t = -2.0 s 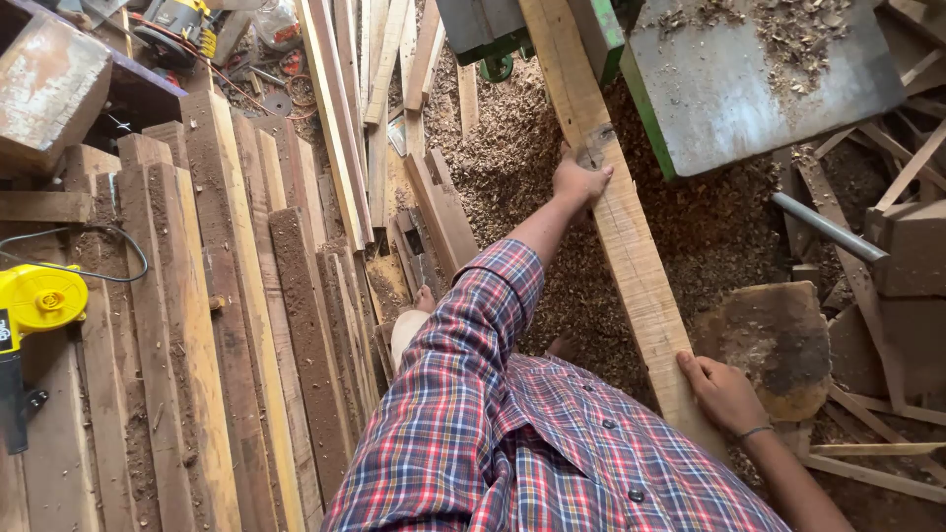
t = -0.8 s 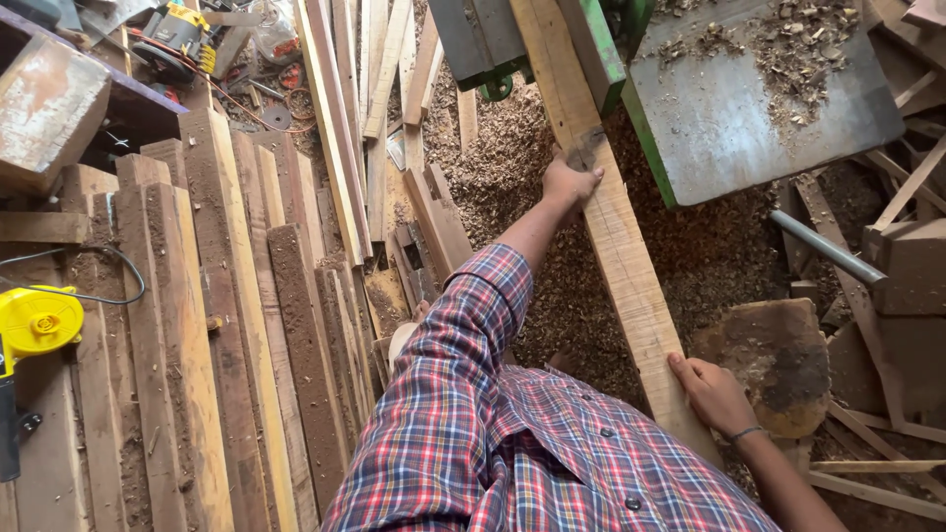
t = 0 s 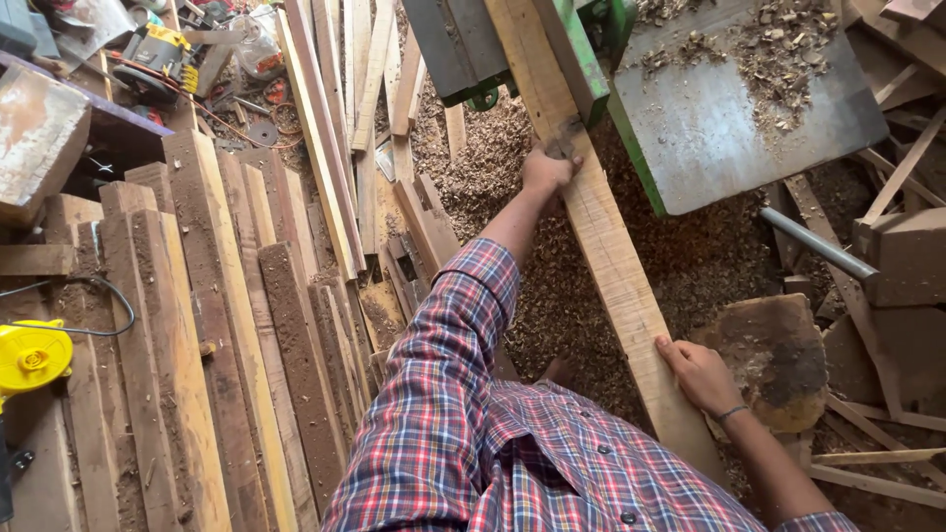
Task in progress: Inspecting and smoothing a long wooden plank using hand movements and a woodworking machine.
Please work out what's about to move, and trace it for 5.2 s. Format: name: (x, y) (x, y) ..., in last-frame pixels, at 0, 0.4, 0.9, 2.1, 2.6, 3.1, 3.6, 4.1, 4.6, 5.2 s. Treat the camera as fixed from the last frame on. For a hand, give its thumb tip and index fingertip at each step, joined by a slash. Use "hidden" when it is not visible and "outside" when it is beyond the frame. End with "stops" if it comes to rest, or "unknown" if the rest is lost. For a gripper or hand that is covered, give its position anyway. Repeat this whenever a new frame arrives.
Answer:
long wooden plank: (591, 207) (589, 196) (586, 186) (605, 245) (594, 273) (594, 292) (581, 278) (564, 261) (689, 201) (687, 393)
left hand: (580, 158)/(558, 143) (576, 146)/(555, 131) (574, 131)/(555, 114) (622, 287)/(628, 302) (601, 320)/(623, 332) (611, 321)/(655, 365) (569, 304)/(610, 287) (587, 364)/(602, 341) (636, 322)/(613, 289) (628, 355)/(632, 346)
right hand: (661, 337)/(671, 371) (658, 324)/(667, 361) (654, 309)/(663, 343) (707, 474)/(713, 505) (677, 510)/outside (702, 494)/(691, 526) outside/(708, 530) (680, 439)/(678, 436) outside/(641, 465) (552, 337)/(586, 317)

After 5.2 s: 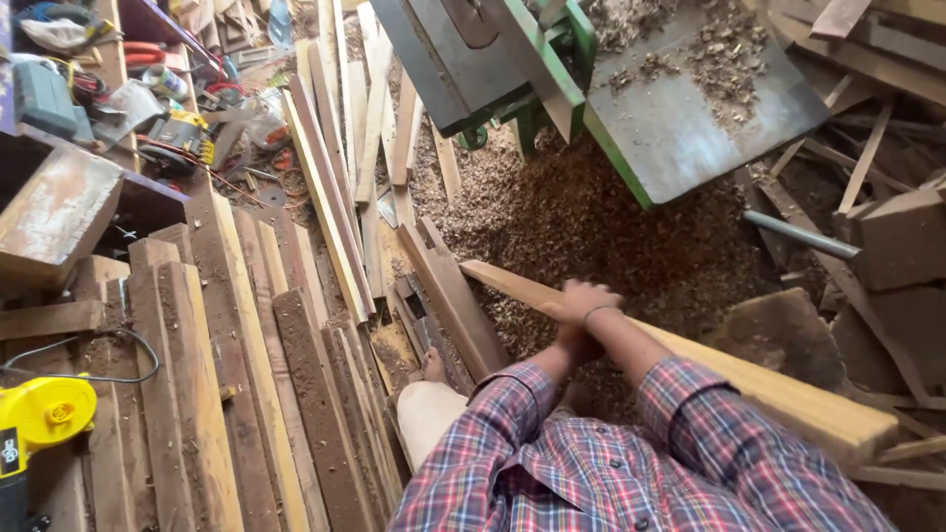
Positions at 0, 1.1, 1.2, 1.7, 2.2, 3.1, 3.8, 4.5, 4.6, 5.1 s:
long wooden plank: (673, 352) (604, 379) (602, 378) (516, 352) (482, 310) (549, 288) (554, 296) (526, 307) stops
left hand: (614, 325)/(619, 319) (335, 466)/(313, 470) (343, 451)/(327, 455) (449, 311)/(478, 306) (509, 339)/(519, 338) (577, 331)/(579, 330) (592, 357)/(581, 350) (575, 365)/(554, 371) (579, 368)/(550, 378) (565, 357)/(551, 360)
right hand: (538, 308)/(570, 291) (616, 378)/(649, 400) (640, 397)/(671, 425) (648, 467)/(680, 467) (662, 430)/(665, 449) (695, 428)/(674, 430) (690, 431)/(675, 447) (674, 426)/(688, 472) (672, 429)/(682, 467) (666, 434)/(669, 464)

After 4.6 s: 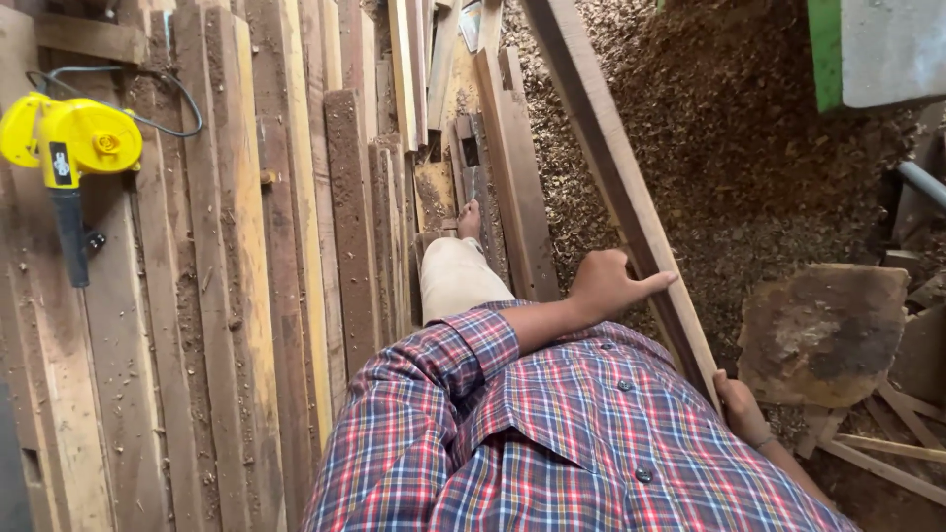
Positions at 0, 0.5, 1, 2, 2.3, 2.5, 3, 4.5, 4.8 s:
long wooden plank: (621, 195) (618, 188) (623, 187) (656, 190) (661, 199) (640, 195) (597, 185) (718, 173) (720, 152)
left hand: (671, 281)/(625, 280) (659, 264)/(633, 262) (664, 273)/(641, 273) (680, 280)/(661, 270) (680, 318)/(675, 300) (676, 344)/(695, 308) (674, 355)/(677, 335) (738, 205)/(713, 198) (713, 149)/(698, 169)
right hand: (722, 369)/(711, 405) (710, 371)/(696, 397) (706, 380)/(698, 405) (713, 394)/(712, 418) (721, 415)/(727, 419) (728, 413)/(743, 429) (735, 399)/(748, 400) (725, 362)/(726, 383) (732, 338)/(733, 358)

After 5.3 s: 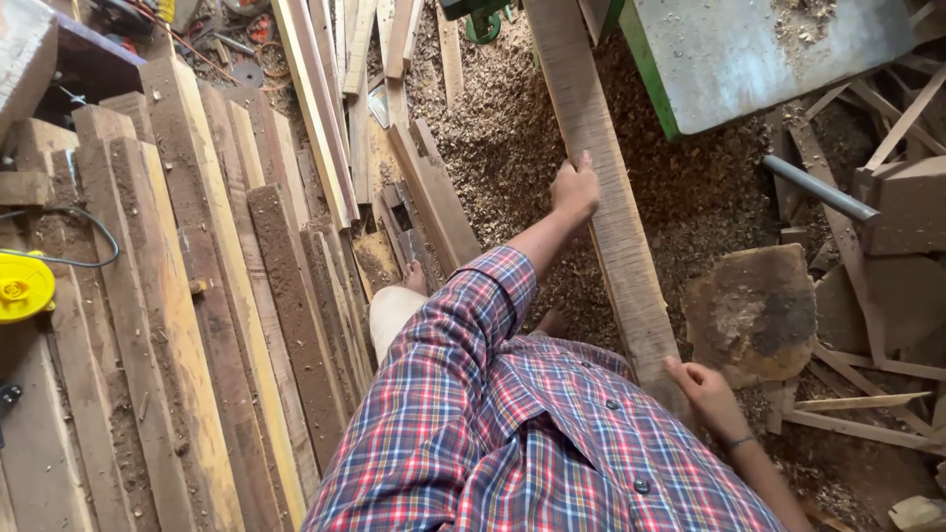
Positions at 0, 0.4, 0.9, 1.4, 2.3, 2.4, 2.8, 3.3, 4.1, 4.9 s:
long wooden plank: (600, 166) (611, 166) (612, 172) (613, 156) (615, 160) (615, 158) (612, 152) (607, 147) (604, 133) (603, 123)
left hand: (585, 153)/(583, 159) (614, 155)/(551, 130) (623, 178)/(561, 143) (626, 162)/(562, 129) (615, 125)/(553, 89) (615, 123)/(552, 89) (611, 118)/(548, 85) (605, 104)/(542, 71) (598, 80)/(537, 48) (592, 54)/(532, 18)
right hand: (671, 363)/(670, 379) (682, 336)/(675, 359) (683, 320)/(683, 345) (687, 305)/(686, 325) (679, 271)/(678, 293) (678, 270)/(678, 294) (675, 264)/(678, 289) (668, 249)/(673, 281) (662, 226)/(668, 267) (659, 202)/(663, 235)

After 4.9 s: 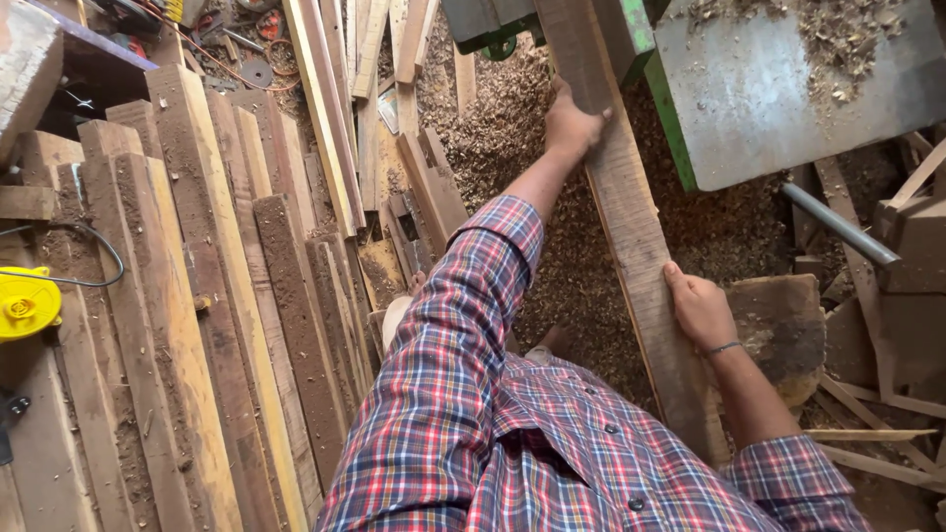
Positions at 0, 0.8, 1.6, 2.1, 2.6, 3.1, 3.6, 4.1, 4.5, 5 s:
long wooden plank: (616, 180) (615, 174) (619, 225) (637, 266) (640, 269) (653, 282) (649, 282) (646, 259) (641, 240) (637, 220)
left hand: (608, 110)/(548, 72) (602, 100)/(549, 61) (620, 255)/(630, 283) (614, 269)/(667, 328) (655, 279)/(587, 231) (654, 260)/(587, 212) (648, 245)/(578, 200) (644, 208)/(592, 160) (641, 189)/(594, 153) (634, 180)/(593, 151)
right hand: (670, 264)/(673, 294) (663, 253)/(664, 282) (705, 422)/(703, 438) (702, 455)/(674, 468) (694, 436)/(694, 448) (708, 409)/(708, 423) (704, 397)/(703, 414) (702, 365)/(703, 390) (695, 345)/(700, 378) (689, 331)/(693, 368)

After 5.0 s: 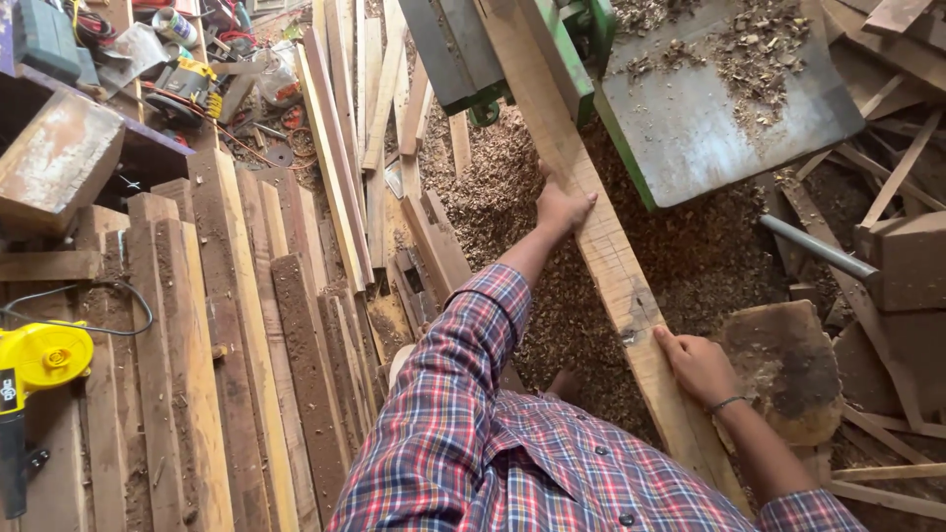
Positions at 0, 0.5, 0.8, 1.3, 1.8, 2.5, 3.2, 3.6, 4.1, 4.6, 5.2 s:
long wooden plank: (600, 229) (594, 224) (591, 217) (589, 208) (586, 200) (592, 218) (580, 274) (630, 273) (575, 275) (516, 288) (450, 332)
left hand: (594, 193)/(557, 173) (588, 184)/(543, 161) (584, 180)/(540, 155) (582, 166)/(547, 145) (579, 157)/(538, 133) (593, 187)/(538, 157) (592, 290)/(618, 336) (597, 301)/(678, 337) (594, 369)/(614, 341) (538, 401)/(547, 377) (499, 441)/(504, 416)
right hand: (658, 327)/(670, 365) (650, 316)/(664, 357) (648, 310)/(662, 348) (643, 297)/(656, 338) (640, 289)/(653, 326) (652, 323)/(662, 357) (697, 474)/(725, 437) (672, 422)/(674, 422) (661, 450)/(668, 422) (650, 436)/(649, 427) (649, 419)/(652, 421)

